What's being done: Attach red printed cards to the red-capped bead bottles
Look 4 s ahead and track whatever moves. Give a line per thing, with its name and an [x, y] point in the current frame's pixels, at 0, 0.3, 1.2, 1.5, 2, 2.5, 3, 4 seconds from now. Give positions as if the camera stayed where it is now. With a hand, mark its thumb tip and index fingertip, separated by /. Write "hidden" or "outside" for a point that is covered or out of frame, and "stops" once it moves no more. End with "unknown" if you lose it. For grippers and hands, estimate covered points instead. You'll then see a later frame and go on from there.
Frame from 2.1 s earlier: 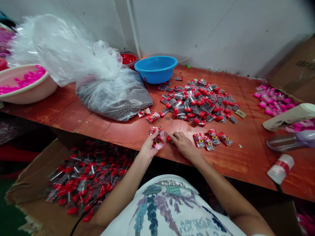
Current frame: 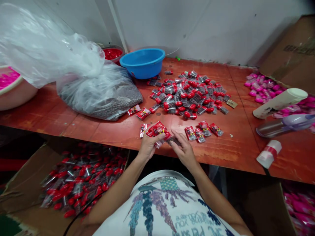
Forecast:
stack of red printed cards: [156, 132] [154, 134] [158, 134] [159, 135] [157, 133] [165, 138] [165, 139] [147, 131]
red-capped bead bottle: [171, 137] [169, 137] [172, 137] [174, 138] [170, 137] [174, 136] [190, 133] [190, 132]
left hand: [165, 133]/[159, 126] [160, 129]/[157, 129] [171, 140]/[167, 135] [171, 138]/[165, 132] [168, 137]/[164, 132] [173, 140]/[171, 135] [170, 134]/[167, 130] [148, 121]/[147, 123]
right hand: [172, 143]/[170, 131] [173, 142]/[169, 133] [173, 142]/[172, 136] [173, 142]/[174, 137] [172, 144]/[172, 133] [179, 140]/[178, 132] [187, 135]/[188, 127] [168, 121]/[166, 114]

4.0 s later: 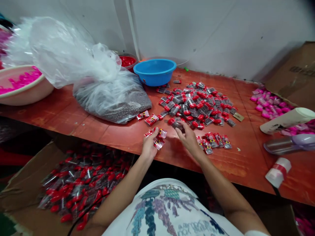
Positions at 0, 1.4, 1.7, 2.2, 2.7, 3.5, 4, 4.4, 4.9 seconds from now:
stack of red printed cards: [157, 138] [163, 135] [165, 137] [171, 139] [175, 147] [164, 139] [161, 139] [165, 140] [167, 142]
red-capped bead bottle: [176, 124] [177, 142] [178, 143] [181, 141] [183, 143] [207, 144] stops
red-capped bead bottle: hidden [181, 122] [181, 122] [181, 122] [181, 122] [181, 122] [178, 136] [183, 141] [185, 143]
left hand: [159, 128]/[158, 130] [173, 138]/[167, 133] [176, 141]/[170, 135] [180, 143]/[173, 132] [183, 145]/[180, 141] [166, 137]/[163, 134] [166, 136]/[163, 134] [171, 137]/[169, 136] [176, 141]/[173, 140]
right hand: [178, 129]/[177, 122] [179, 148]/[179, 140] [179, 148]/[180, 140] [183, 147]/[183, 140] [188, 149]/[188, 147] [176, 135]/[172, 131] [175, 138]/[177, 133] [182, 144]/[184, 138] [183, 146]/[187, 138]

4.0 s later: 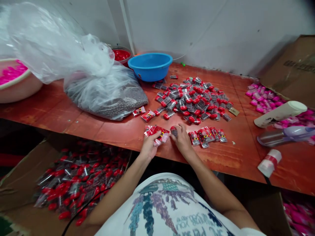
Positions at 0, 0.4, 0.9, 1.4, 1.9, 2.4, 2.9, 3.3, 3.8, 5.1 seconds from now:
stack of red printed cards: [157, 134] [162, 136] [164, 137] [161, 137] [162, 136] [163, 135] [164, 137] [167, 140] stops
red-capped bead bottle: [174, 132] [180, 136] [182, 137] [178, 140] [179, 138] [181, 140] [183, 140] [186, 142] [179, 143] [179, 143]
left hand: [163, 132]/[159, 129] [167, 133]/[165, 131] [172, 136]/[170, 136] [169, 136]/[167, 135] [172, 138]/[168, 138] [172, 136]/[167, 136] [173, 139]/[170, 137] [176, 137]/[173, 139] [172, 131]/[170, 134] [179, 144]/[175, 137]
right hand: [172, 134]/[174, 128] [179, 139]/[180, 133] [179, 141]/[183, 133] [174, 140]/[176, 135] [173, 139]/[177, 135] [175, 142]/[178, 137] [177, 141]/[180, 138] [180, 141]/[183, 140] [179, 145]/[177, 140] [177, 150]/[178, 136]

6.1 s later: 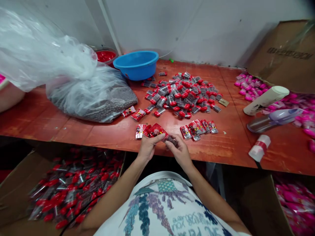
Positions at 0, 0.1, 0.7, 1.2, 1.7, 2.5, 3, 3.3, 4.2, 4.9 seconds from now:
stack of red printed cards: [153, 132] [152, 131] [153, 128] [154, 127] [152, 133] [152, 138] [143, 133] [141, 131] [143, 129] [144, 125]
red-capped bead bottle: [169, 138] [168, 137] [167, 135] [166, 132] [200, 123] hidden hidden hidden hidden hidden
red-capped bead bottle: [159, 112] [159, 112] [159, 112] [159, 112] [159, 112] [159, 112] [159, 112] [159, 114] [158, 133] [159, 130]
left hand: [165, 135]/[159, 132] [164, 135]/[160, 132] [164, 133]/[160, 129] [167, 133]/[165, 129] [157, 129]/[158, 128] [156, 132]/[155, 131] [149, 128]/[148, 128] [141, 123]/[142, 125] [147, 122]/[147, 124] [156, 129]/[154, 125]
right hand: [168, 142]/[168, 135] [168, 142]/[167, 133] [166, 141]/[167, 130] [166, 138]/[167, 132] [200, 127]/[203, 121] [164, 131]/[160, 129] [154, 128]/[153, 121] [160, 115]/[155, 112] [157, 134]/[153, 128] [160, 135]/[159, 128]

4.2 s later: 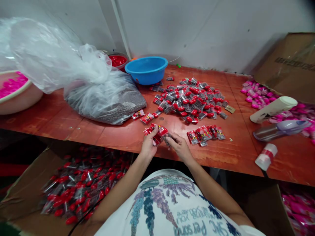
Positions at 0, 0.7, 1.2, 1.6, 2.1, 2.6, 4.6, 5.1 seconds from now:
stack of red printed cards: [154, 133] [157, 129] [158, 132] [159, 129] [163, 133] [174, 136] hidden hidden
red-capped bead bottle: [168, 137] [169, 134] [171, 136] [170, 134] [173, 137] [210, 133] hidden hidden
left hand: [158, 127]/[157, 128] [168, 134]/[165, 130] [171, 135]/[168, 133] [170, 133]/[166, 130] [175, 138]/[170, 133] [185, 140]/[179, 132] unknown
right hand: [168, 138]/[164, 132] [171, 139]/[169, 132] [171, 140]/[173, 133] [173, 141]/[173, 131] [173, 143]/[174, 134] [207, 136]/[210, 131] [191, 126]/[191, 118] [176, 130]/[175, 121]

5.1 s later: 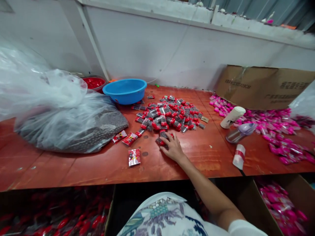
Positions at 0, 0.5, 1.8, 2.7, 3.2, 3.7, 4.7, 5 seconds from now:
stack of red printed cards: hidden [137, 160] [154, 163] [146, 161] [146, 161] [147, 163] [148, 161] [151, 160]
red-capped bead bottle: hidden [168, 153] [167, 159] [161, 164] [164, 159] stops
right hand: [162, 148]/[161, 138] [166, 156]/[163, 152] [164, 160]/[163, 157] [163, 163]/[160, 160] [165, 157]/[163, 152] [164, 163]/[164, 157] [165, 166]/[163, 159] [165, 166]/[164, 159]

